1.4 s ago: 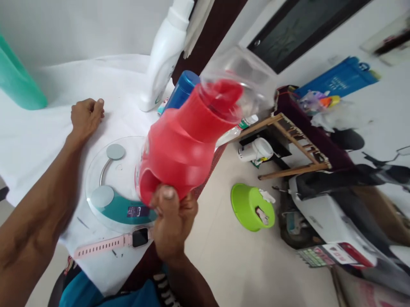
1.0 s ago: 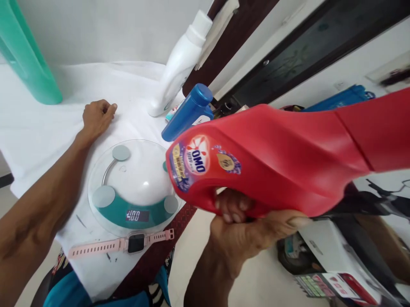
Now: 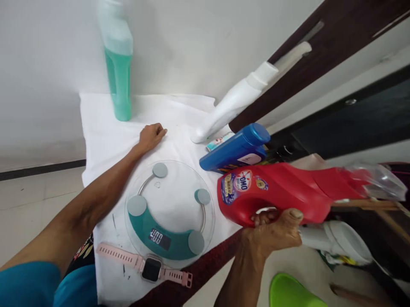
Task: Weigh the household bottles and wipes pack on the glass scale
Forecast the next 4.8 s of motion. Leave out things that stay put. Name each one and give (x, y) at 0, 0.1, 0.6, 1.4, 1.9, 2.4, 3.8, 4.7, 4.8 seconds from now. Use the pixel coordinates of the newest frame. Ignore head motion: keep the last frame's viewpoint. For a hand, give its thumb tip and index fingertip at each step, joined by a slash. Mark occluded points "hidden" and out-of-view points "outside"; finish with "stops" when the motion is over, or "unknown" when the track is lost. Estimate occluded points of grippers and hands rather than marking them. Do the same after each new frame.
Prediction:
red OMO detergent bottle: (288, 193) (284, 190) (276, 192) (279, 192) (282, 193) (284, 194) (299, 192) stops
translucent bottle of green liquid: (118, 61) (118, 61) (116, 56) (73, 116) (208, 172) (239, 184) (235, 171) (238, 96) (234, 96)
left hand: (165, 130)/(162, 134) (166, 127)/(162, 131) (131, 87)/(124, 91) (14, 131)/(43, 160) (191, 180)/(148, 191) (212, 208)/(177, 196) (207, 165)/(175, 176) (238, 94)/(212, 100) (229, 99)/(206, 99)

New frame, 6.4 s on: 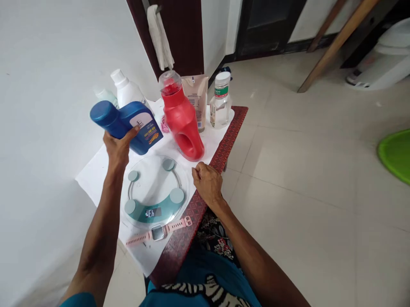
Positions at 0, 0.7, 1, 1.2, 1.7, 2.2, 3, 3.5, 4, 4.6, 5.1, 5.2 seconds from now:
translucent bottle of green liquid: (104, 96) (104, 96) (104, 96) (104, 96) (104, 96) (104, 96) (104, 96) (113, 120) (102, 137) (101, 166) (118, 165) (118, 166)
blue plastic bottle: (130, 126) (130, 171) (130, 171) (130, 171) (130, 172) (78, 157) (81, 148) (78, 152) stops
left hand: (140, 127)/(127, 122) (136, 173)/(125, 168) (109, 192)/(103, 183) (98, 206)/(95, 204) (143, 188)/(129, 177) (100, 164)/(87, 163) (92, 144)/(85, 153) (109, 114)/(110, 121) (93, 137)/(90, 144) (91, 177)/(84, 198) (110, 179)/(108, 197) (105, 186)/(108, 195)

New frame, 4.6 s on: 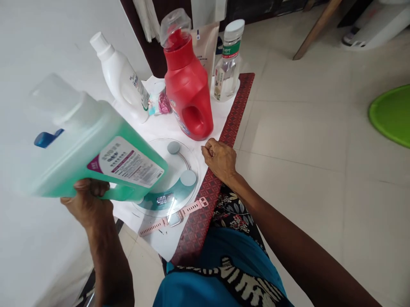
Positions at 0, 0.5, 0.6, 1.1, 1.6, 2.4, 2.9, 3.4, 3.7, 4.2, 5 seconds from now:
red OMO detergent bottle: (188, 88) (188, 88) (188, 88) (188, 88) (188, 88) (188, 88) (188, 88) (188, 88) (188, 88) (188, 84) (153, 85)
translucent bottle of green liquid: (99, 153) (118, 153) (119, 154) (124, 146) (124, 146) (120, 146) (70, 146) (76, 139) (75, 135) (62, 142) (62, 142)
left hand: (88, 171)/(84, 196) (113, 170)/(113, 191) (109, 178)/(113, 189) (102, 197)/(115, 203) (107, 195)/(118, 204) (87, 177)/(100, 190) (48, 149)/(59, 165) (57, 141)/(66, 147) (62, 137)/(55, 146) (207, 85)/(207, 108) (133, 84)/(151, 117)

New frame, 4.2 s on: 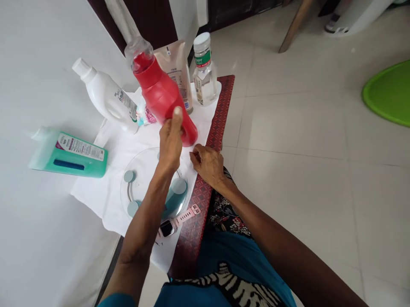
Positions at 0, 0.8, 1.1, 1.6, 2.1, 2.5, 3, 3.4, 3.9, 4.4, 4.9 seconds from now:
red OMO detergent bottle: (165, 98) (131, 103) (102, 133) (104, 169) (106, 169) (106, 167) (106, 167) (106, 167) (98, 166) (19, 212) (46, 185)
left hand: (177, 101)/(184, 119) (105, 109)/(132, 134) (68, 145)/(100, 170) (80, 186)/(105, 203) (82, 193)/(112, 199) (83, 217)/(104, 216) (89, 210)/(108, 210) (102, 211)/(110, 191) (90, 190)/(111, 200) (7, 226)/(43, 233) (24, 194)/(53, 197)
right hand: (193, 153)/(192, 156) (193, 152)/(194, 157) (193, 152)/(194, 157) (192, 153)/(195, 158) (193, 153)/(195, 158) (193, 154)/(196, 158) (192, 156)/(197, 159) (192, 155)/(197, 159) (189, 159)/(196, 158) stops

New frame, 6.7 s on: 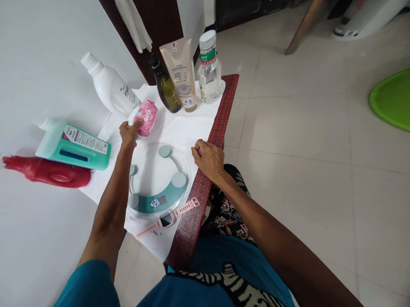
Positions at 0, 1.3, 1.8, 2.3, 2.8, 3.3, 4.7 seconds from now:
pink and white wipes pack: (143, 118) (144, 177) (144, 177) (117, 171) (91, 183) (87, 191) (87, 191)
white detergent bottle: (112, 88) (112, 88) (112, 88) (112, 88) (112, 88) (112, 88) (107, 154)
left hand: (141, 120)/(135, 124) (112, 203)/(116, 202) (141, 188)/(114, 175) (115, 176)/(108, 175) (92, 181)/(83, 191) (117, 126)/(98, 124) (93, 170)/(97, 190)

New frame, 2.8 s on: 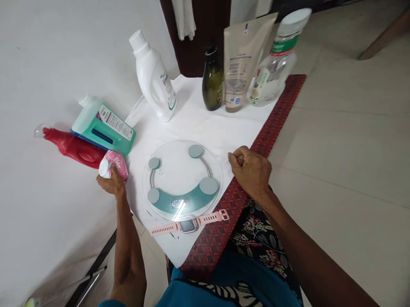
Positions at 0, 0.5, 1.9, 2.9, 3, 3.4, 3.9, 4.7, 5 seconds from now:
pink and white wipes pack: (113, 166) (113, 176) stops
white detergent bottle: (154, 78) (154, 78) (140, 141) (138, 138) (138, 138) (138, 138) (140, 148) (132, 109) (125, 112)
left hand: (113, 164)/(104, 173) (151, 113)/(132, 108) (133, 158)/(127, 179) (120, 185)/(134, 195) (121, 184)/(134, 195) (121, 190)/(132, 201) (130, 163)/(131, 176) (117, 104)/(122, 116) (114, 109)/(119, 116)

